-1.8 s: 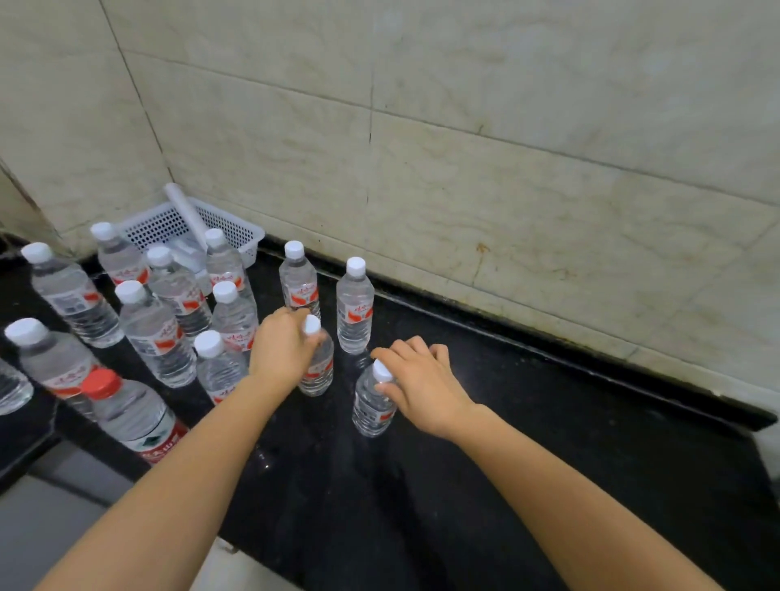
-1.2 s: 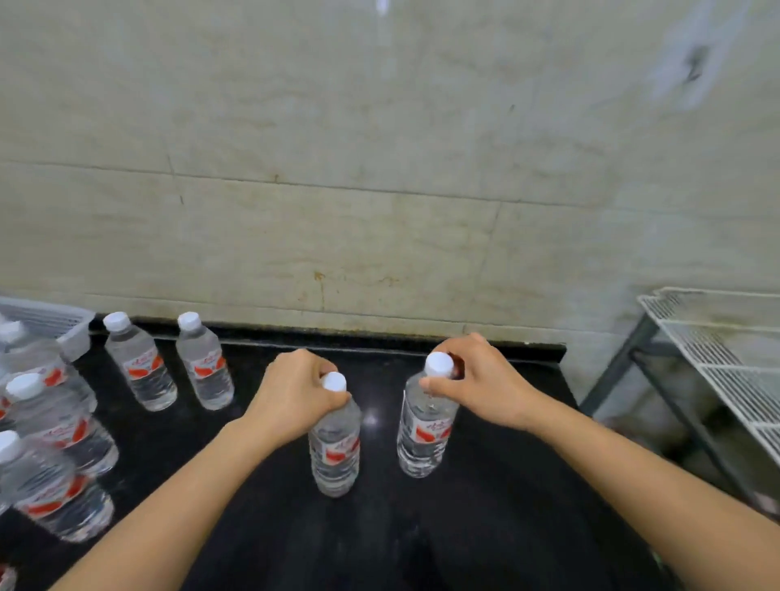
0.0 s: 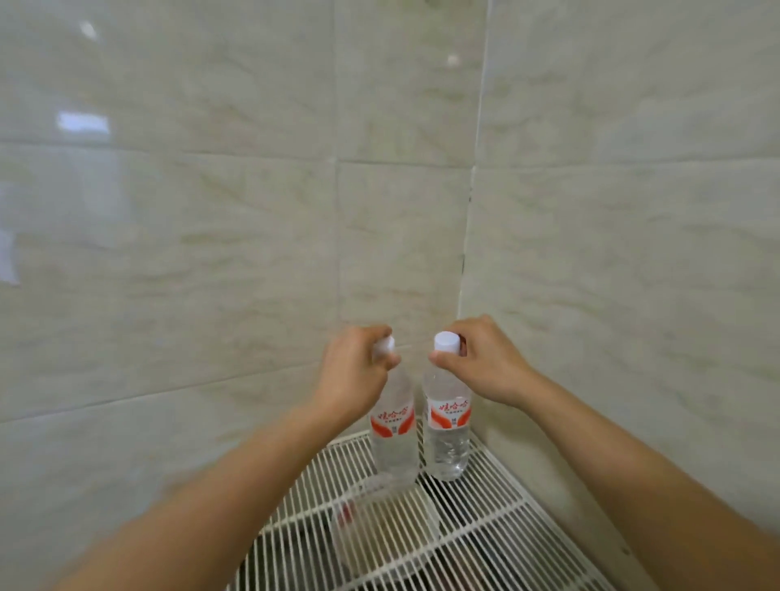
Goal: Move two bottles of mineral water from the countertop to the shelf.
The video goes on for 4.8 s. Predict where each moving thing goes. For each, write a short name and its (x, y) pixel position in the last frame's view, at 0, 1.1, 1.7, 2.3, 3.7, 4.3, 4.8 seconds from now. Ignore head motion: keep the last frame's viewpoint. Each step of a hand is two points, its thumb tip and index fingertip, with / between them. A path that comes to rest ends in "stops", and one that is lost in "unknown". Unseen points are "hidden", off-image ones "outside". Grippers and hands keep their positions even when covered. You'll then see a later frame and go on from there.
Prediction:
white-capped water bottle: (392, 417) (414, 391) stops
white-capped water bottle: (447, 409) (451, 386) stops
left hand: (397, 350)/(387, 322) (425, 336)/(413, 305) (75, 555)/(91, 511) unknown
right hand: (430, 353)/(458, 360) (447, 333)/(452, 315) (155, 538)/(183, 489) unknown

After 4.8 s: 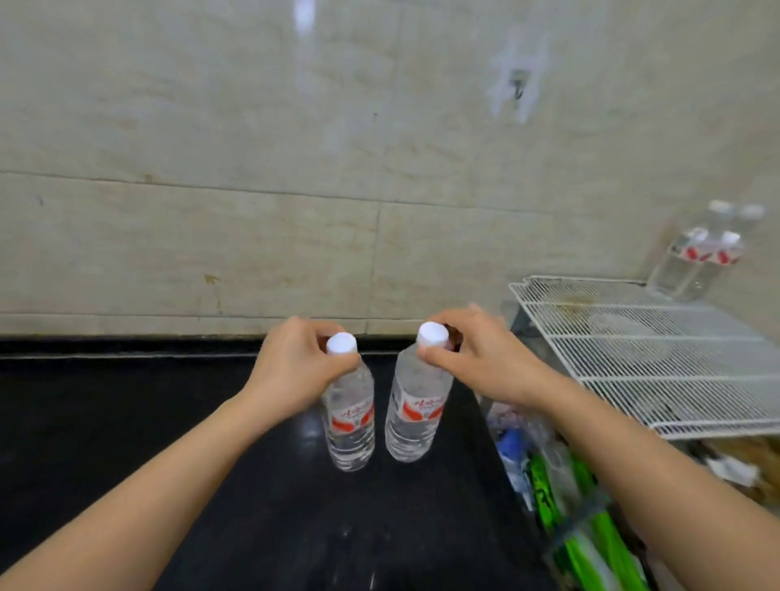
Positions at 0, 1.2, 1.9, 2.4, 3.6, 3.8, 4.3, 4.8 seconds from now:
white-capped water bottle: (349, 406) (677, 252) (656, 245) (647, 249) (639, 244) stops
white-capped water bottle: (418, 396) (730, 252) (700, 242) (692, 246) (684, 242) stops
left hand: (354, 357)/(347, 365) (696, 212)/(690, 209) (680, 205)/(674, 209) (689, 207)/(678, 210) (585, 275)/(557, 259) (510, 327)/(477, 310) outside outside
right hand: (417, 347)/(437, 354) (724, 213)/(737, 222) (695, 204)/(709, 212) (698, 205)/(700, 213) (617, 257)/(604, 243) (544, 311)/(530, 290) (275, 550)/(265, 496) outside

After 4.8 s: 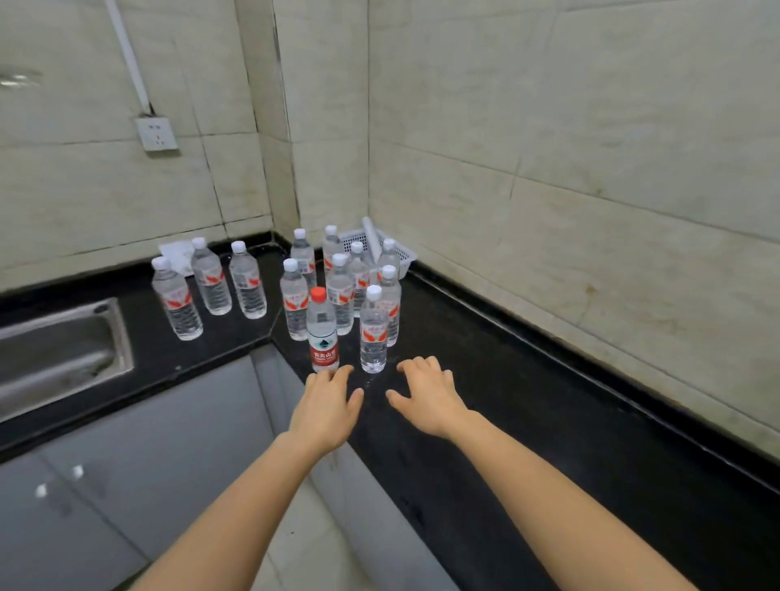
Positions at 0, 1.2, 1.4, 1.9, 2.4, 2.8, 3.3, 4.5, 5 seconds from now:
red-capped water bottle: (322, 331) (314, 331) (321, 334) (440, 419) outside hidden hidden hidden hidden
white-capped water bottle: (373, 330) (361, 332) (369, 337) (481, 458) outside hidden hidden hidden hidden
left hand: (360, 385)/(347, 360) (317, 303)/(310, 303) (327, 309)/(313, 311) (452, 384)/(456, 375) outside unknown
right hand: (388, 387)/(399, 368) (351, 307)/(364, 303) (367, 316)/(378, 313) (484, 419)/(490, 417) unknown

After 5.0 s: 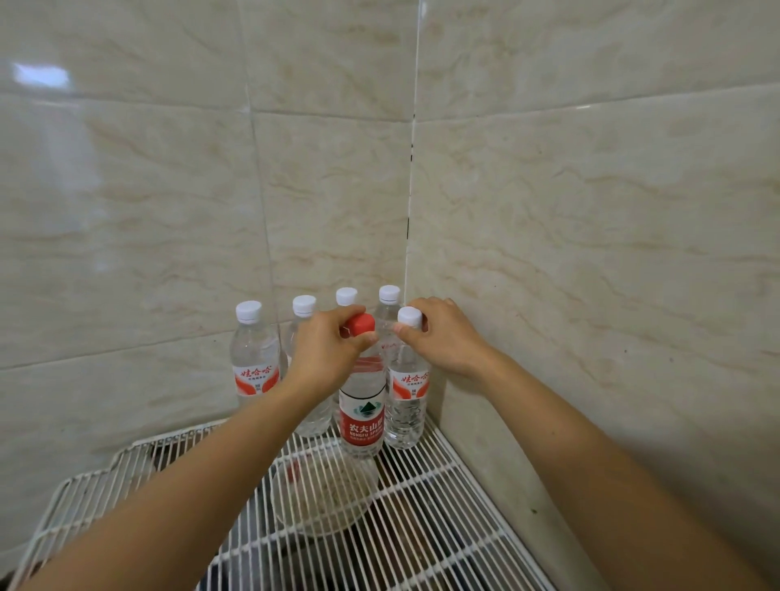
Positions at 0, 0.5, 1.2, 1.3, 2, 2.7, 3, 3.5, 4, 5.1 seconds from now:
red-capped water bottle: (362, 390) (343, 401) stops
left hand: (377, 328)/(364, 300) (352, 334)/(335, 303) outside unknown
right hand: (393, 323)/(406, 331) (393, 318)/(398, 298) outside outside unknown

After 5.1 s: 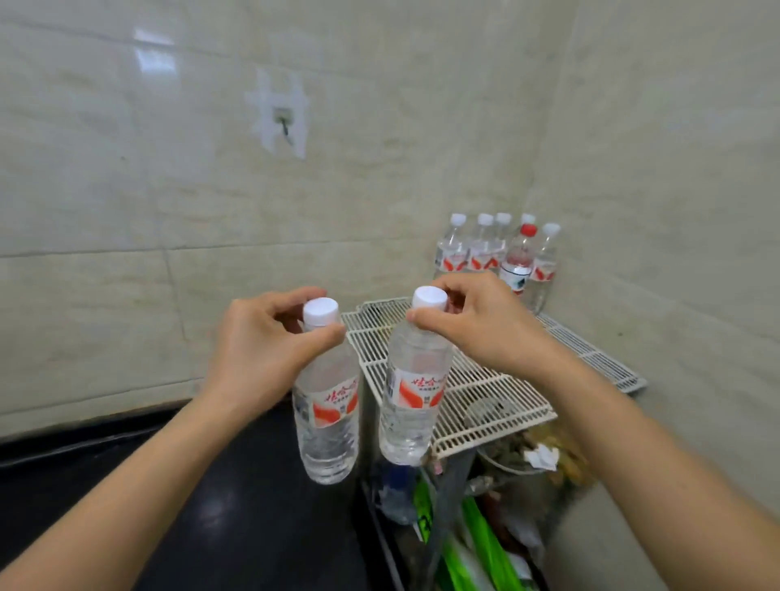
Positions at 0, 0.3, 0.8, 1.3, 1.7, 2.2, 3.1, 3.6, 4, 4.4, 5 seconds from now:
white-capped water bottle: (327, 395) (425, 311) (478, 278) (469, 276) (466, 273) (468, 274) (469, 263) stops
white-capped water bottle: (416, 379) (483, 314) (511, 275) (494, 274) (492, 272) (494, 272) (495, 262) stops
left hand: (346, 328)/(334, 289) (448, 254)/(451, 230) (496, 235)/(500, 228) (491, 232)/(488, 226) (489, 229)/(479, 217) (491, 231)/(477, 212) (374, 299)/(361, 281) outside outside unknown
right hand: (406, 312)/(431, 325) (486, 248)/(509, 258) (516, 232)/(535, 232) (502, 231)/(509, 233) (496, 231)/(509, 235) (497, 234)/(513, 236) (407, 291)/(396, 276) (66, 585)/(70, 520) outside outside outside

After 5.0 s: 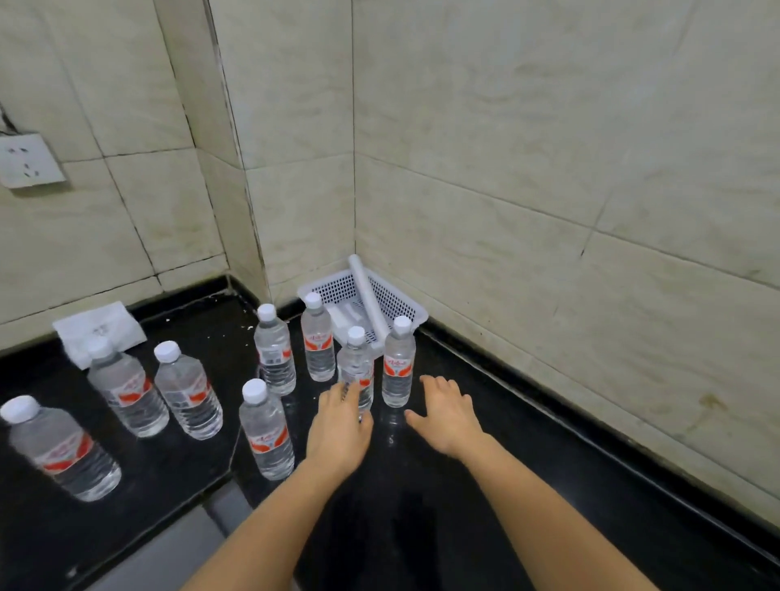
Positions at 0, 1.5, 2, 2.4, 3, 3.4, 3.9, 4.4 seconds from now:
white-capped water bottle: (356, 369) (457, 560) outside hidden hidden hidden hidden hidden
white-capped water bottle: (397, 363) outside hidden hidden hidden hidden hidden hidden
left hand: (367, 405)/(354, 370) (491, 549)/(484, 538) unknown
right hand: (407, 409)/(421, 375) outside unknown

